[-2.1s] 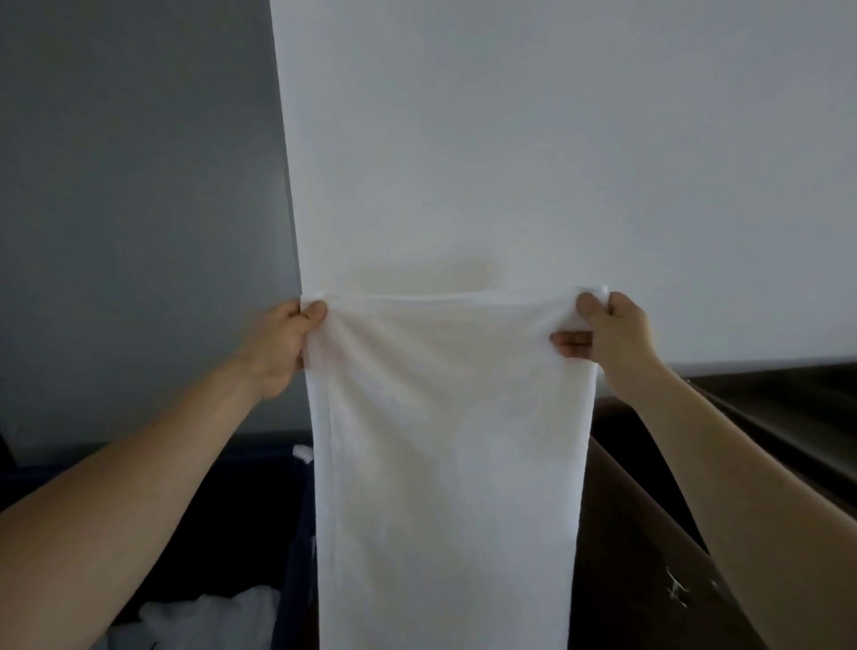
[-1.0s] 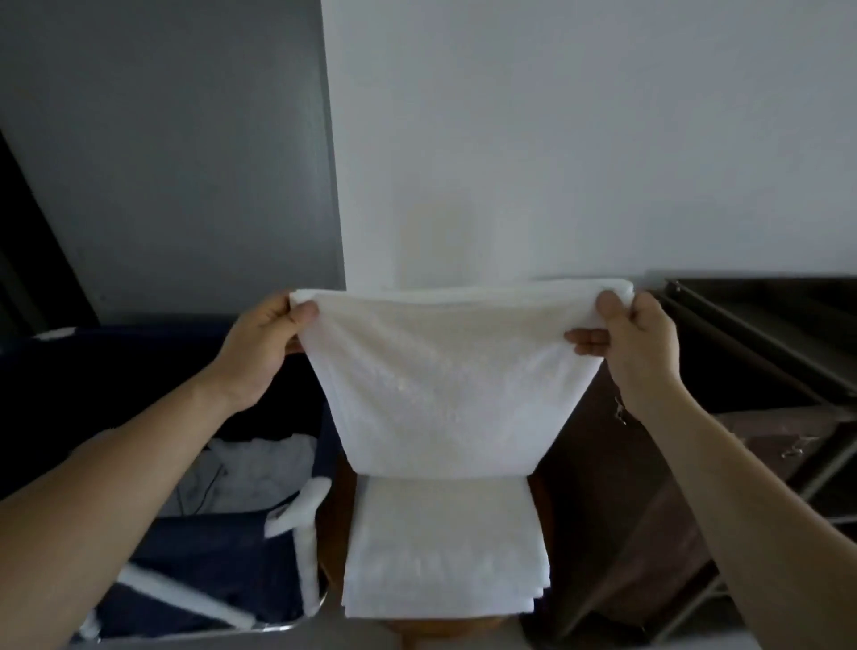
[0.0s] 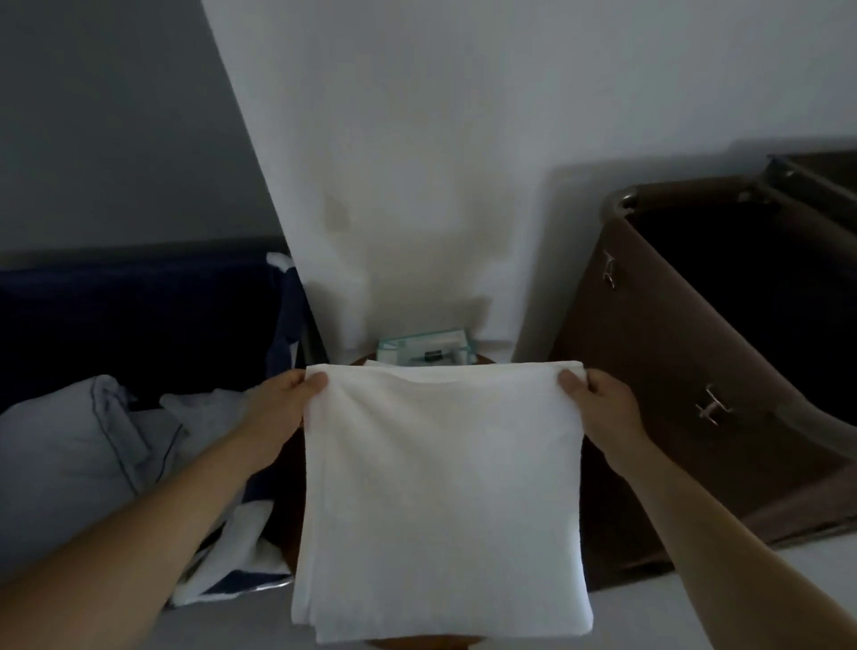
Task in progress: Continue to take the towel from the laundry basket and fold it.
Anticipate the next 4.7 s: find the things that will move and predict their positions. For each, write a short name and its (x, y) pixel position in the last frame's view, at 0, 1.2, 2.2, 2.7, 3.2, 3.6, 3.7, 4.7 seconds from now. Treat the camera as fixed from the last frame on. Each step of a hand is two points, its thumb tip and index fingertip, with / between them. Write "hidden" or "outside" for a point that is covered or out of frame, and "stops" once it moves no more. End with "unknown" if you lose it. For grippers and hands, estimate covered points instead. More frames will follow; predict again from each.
white towel: (445, 499) (444, 456) (438, 489) (433, 469) (424, 379) (428, 491) (428, 496) (436, 487)
left hand: (327, 371)/(331, 374) (360, 435)/(339, 428) (350, 529)/(327, 555) (356, 516)/(354, 514) (309, 390)/(315, 382) (335, 554)/(326, 545) (333, 534)/(327, 535) (348, 496)/(341, 494)
right hand: (560, 372)/(561, 392) (525, 421)/(542, 416) (540, 531)/(575, 554) (524, 511)/(531, 503) (548, 378)/(547, 357) (533, 543)/(542, 531) (541, 530)/(548, 519) (537, 495)/(554, 509)

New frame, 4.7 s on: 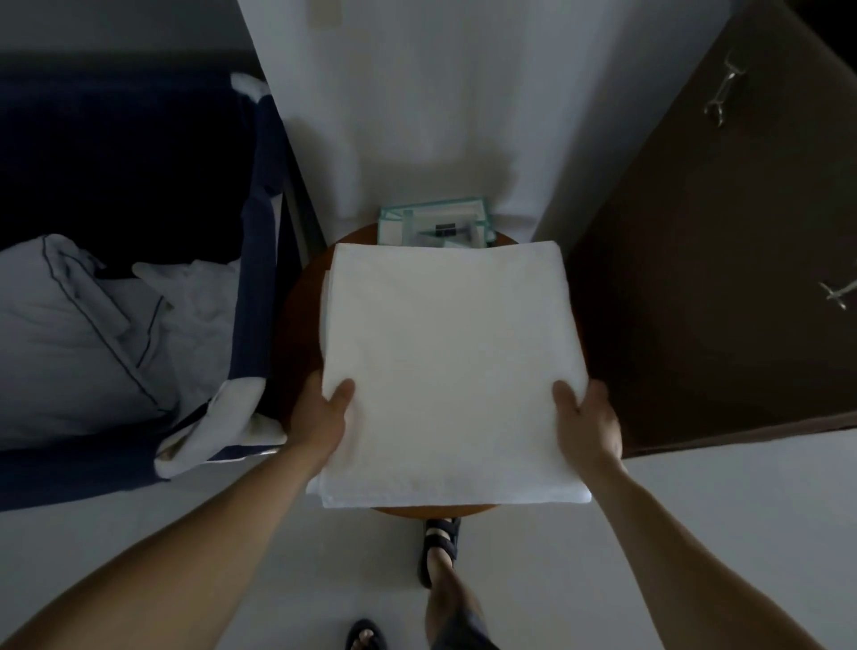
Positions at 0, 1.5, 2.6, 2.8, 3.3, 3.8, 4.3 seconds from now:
white towel: (453, 373) (440, 311) stops
white towel: (197, 322) (197, 322) (235, 350) (175, 326) outside hidden hidden
left hand: (349, 377)/(340, 375) (149, 288)/(107, 254) (188, 366)/(177, 342) (171, 367)/(166, 327) (101, 186)/(54, 110) unknown
right hand: (561, 384)/(577, 398) (183, 249)/(192, 196) (232, 372)/(234, 367) (178, 324)/(180, 324) (32, 119)/(1, 72) unknown

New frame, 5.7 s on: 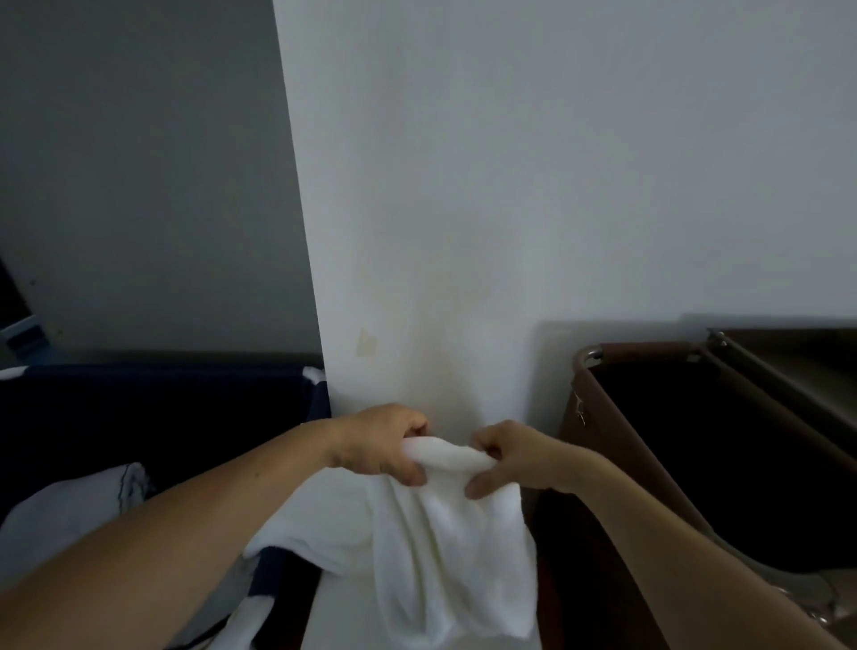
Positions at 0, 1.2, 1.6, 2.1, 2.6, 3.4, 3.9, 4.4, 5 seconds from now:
white towel: (422, 536) (402, 505) (408, 492) (422, 487) (422, 503) (450, 475) (419, 496) (464, 455) (431, 471)
left hand: (423, 476)/(430, 453) (449, 399)/(441, 392) (408, 398)/(389, 414) (401, 402)/(388, 412) (459, 379)/(452, 372) (423, 366)/(407, 384) (460, 337)/(424, 352) (428, 397)/(426, 411) (427, 372)/(420, 390)
right hand: (466, 495)/(473, 473) (487, 363)/(483, 370) (505, 401)/(505, 359) (534, 348)/(524, 355) (478, 327)/(498, 356) (580, 261)/(558, 275) (459, 360)/(448, 379) (565, 210)/(551, 231) (503, 255)/(489, 273)

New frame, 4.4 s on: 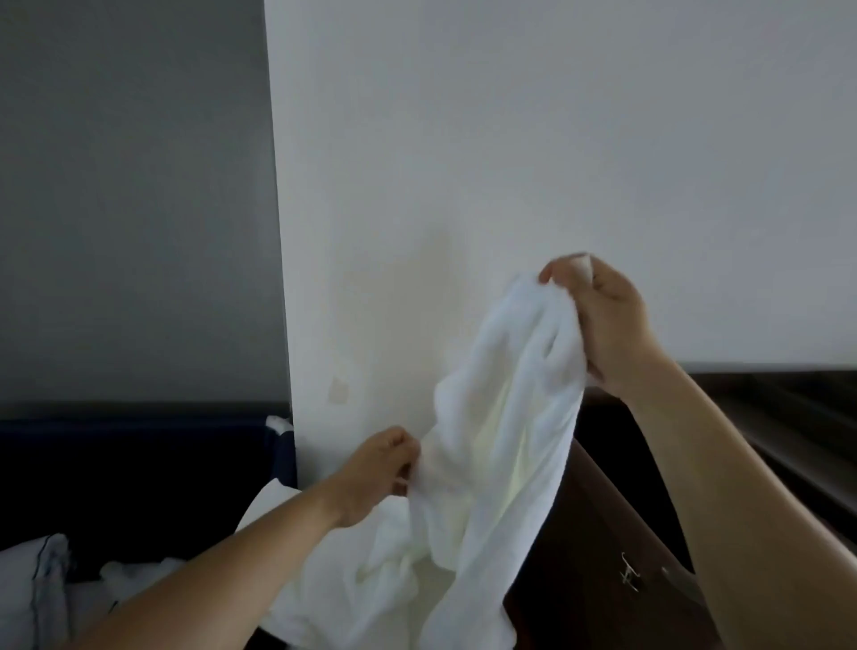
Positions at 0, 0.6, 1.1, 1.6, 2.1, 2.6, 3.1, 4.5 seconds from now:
white towel: (462, 503) (434, 520) (429, 451) (464, 518) (456, 484) (480, 473) (479, 489) (449, 501)
left hand: (417, 446)/(416, 460) (423, 421)/(414, 439) (425, 278)/(418, 305) (427, 454)/(420, 466) (418, 462)/(430, 447) (427, 421)/(425, 419) (407, 445)/(414, 462) (371, 461)/(371, 468)
right hand: (548, 280)/(539, 297) (496, 315)/(486, 331) (538, 280)/(528, 296) (516, 330)/(506, 348) (522, 256)/(503, 273) (550, 228)/(529, 245) (559, 247)/(537, 263) (520, 318)/(511, 335)

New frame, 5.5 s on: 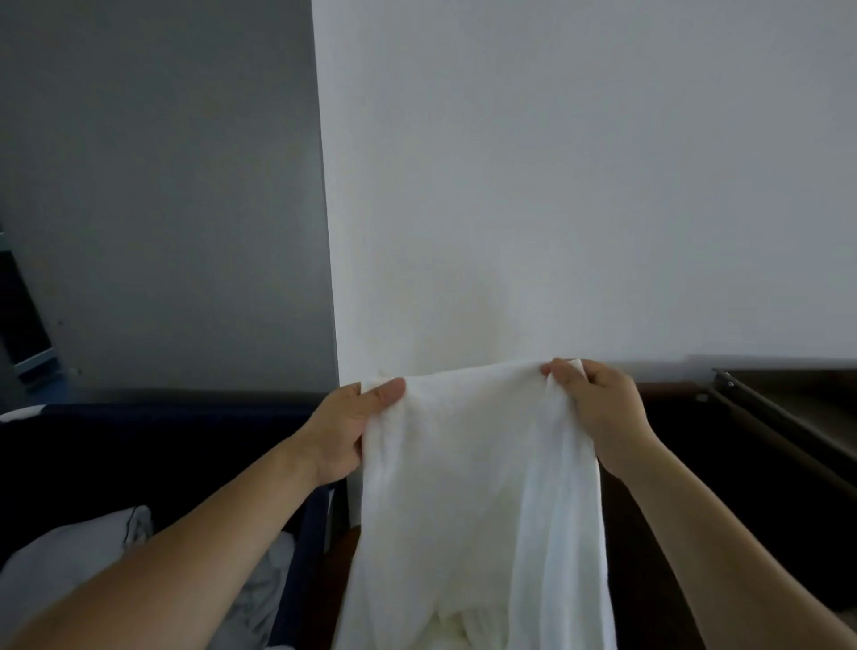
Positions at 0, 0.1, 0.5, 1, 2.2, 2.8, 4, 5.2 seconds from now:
white towel: (475, 509) (479, 510) (469, 569) (469, 568) (464, 476) (482, 383) (437, 447) (459, 502)
left hand: (406, 386)/(416, 396) (420, 383)/(420, 394) (473, 411)/(498, 431) (453, 436)/(476, 447) (432, 252)/(418, 281) (477, 90)/(461, 141) (411, 196)/(414, 206) (460, 378)/(456, 389)
right hand: (550, 361)/(541, 376) (543, 367)/(540, 379) (481, 419)/(481, 434) (466, 436)/(475, 437) (480, 348)/(492, 336) (511, 217)/(521, 230) (507, 471)/(518, 489) (458, 361)/(457, 371)

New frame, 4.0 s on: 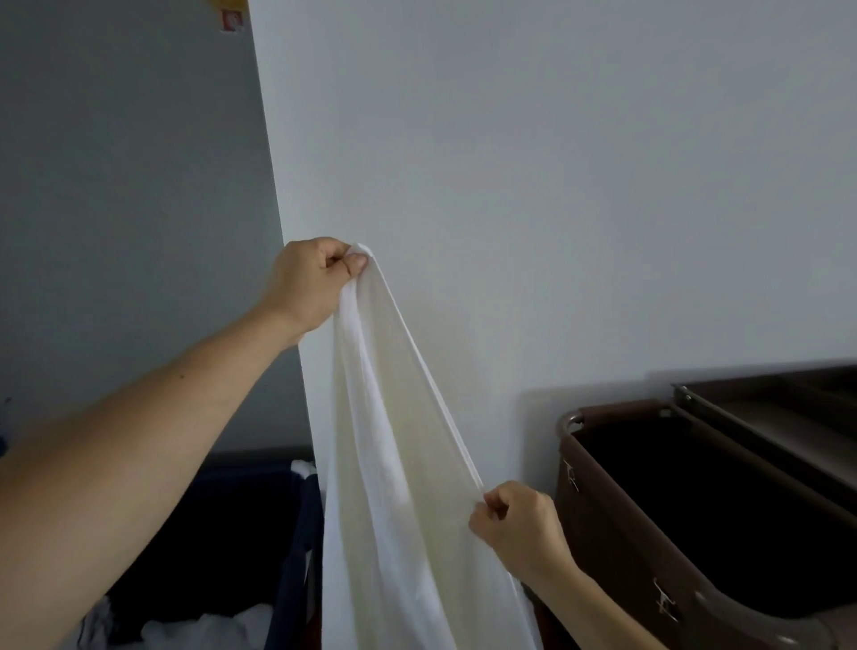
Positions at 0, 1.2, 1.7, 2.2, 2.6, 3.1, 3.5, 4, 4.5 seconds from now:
white towel: (402, 496) (425, 552) (413, 523) (410, 481) (404, 513) (410, 519) (416, 525) (418, 529) (418, 537)
left hand: (357, 253)/(361, 263) (418, 423)/(415, 435) (384, 343)/(385, 351) (363, 286)/(365, 303) (353, 319)/(354, 335) (336, 351)/(336, 369) (353, 361)/(347, 381) (366, 377)/(359, 401) (367, 383)/(360, 402)
right hand: (478, 511)/(490, 529) (416, 406)/(415, 417) (451, 434)/(456, 406) (483, 445)/(508, 427) (502, 505)/(483, 509) (561, 470)/(562, 466) (558, 461)/(560, 467) (599, 500)/(597, 493) (578, 512)/(579, 506)

